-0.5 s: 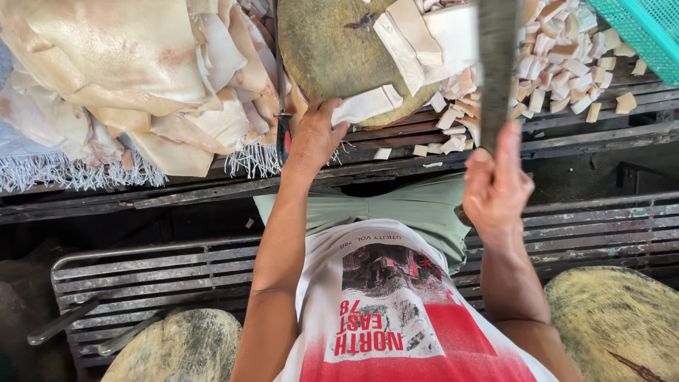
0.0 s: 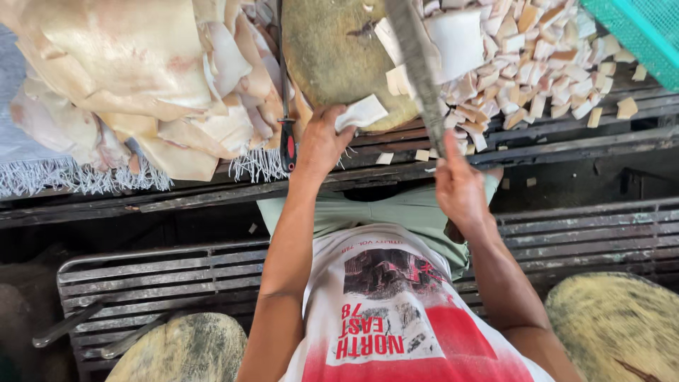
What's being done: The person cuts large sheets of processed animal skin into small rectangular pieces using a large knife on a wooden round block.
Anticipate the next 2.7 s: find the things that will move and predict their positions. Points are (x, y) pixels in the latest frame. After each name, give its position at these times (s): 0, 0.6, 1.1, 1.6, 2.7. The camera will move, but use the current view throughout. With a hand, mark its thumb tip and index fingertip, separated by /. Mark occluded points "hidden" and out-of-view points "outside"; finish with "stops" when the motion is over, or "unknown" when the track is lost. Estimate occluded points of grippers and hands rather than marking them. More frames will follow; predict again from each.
large steel knife: (417, 69) (419, 73) (381, 87) (405, 90) (506, 81)
white strip of animal skin: (361, 112) (360, 112) (368, 106) (376, 101) (366, 106)
left hand: (353, 124)/(343, 104) (357, 121)/(347, 103) (366, 121)/(357, 99) (370, 118)/(362, 99) (362, 125)/(356, 110)
right hand: (446, 165)/(456, 130) (446, 167)/(455, 131) (424, 170)/(424, 137) (443, 167)/(451, 139) (460, 170)/(486, 148)

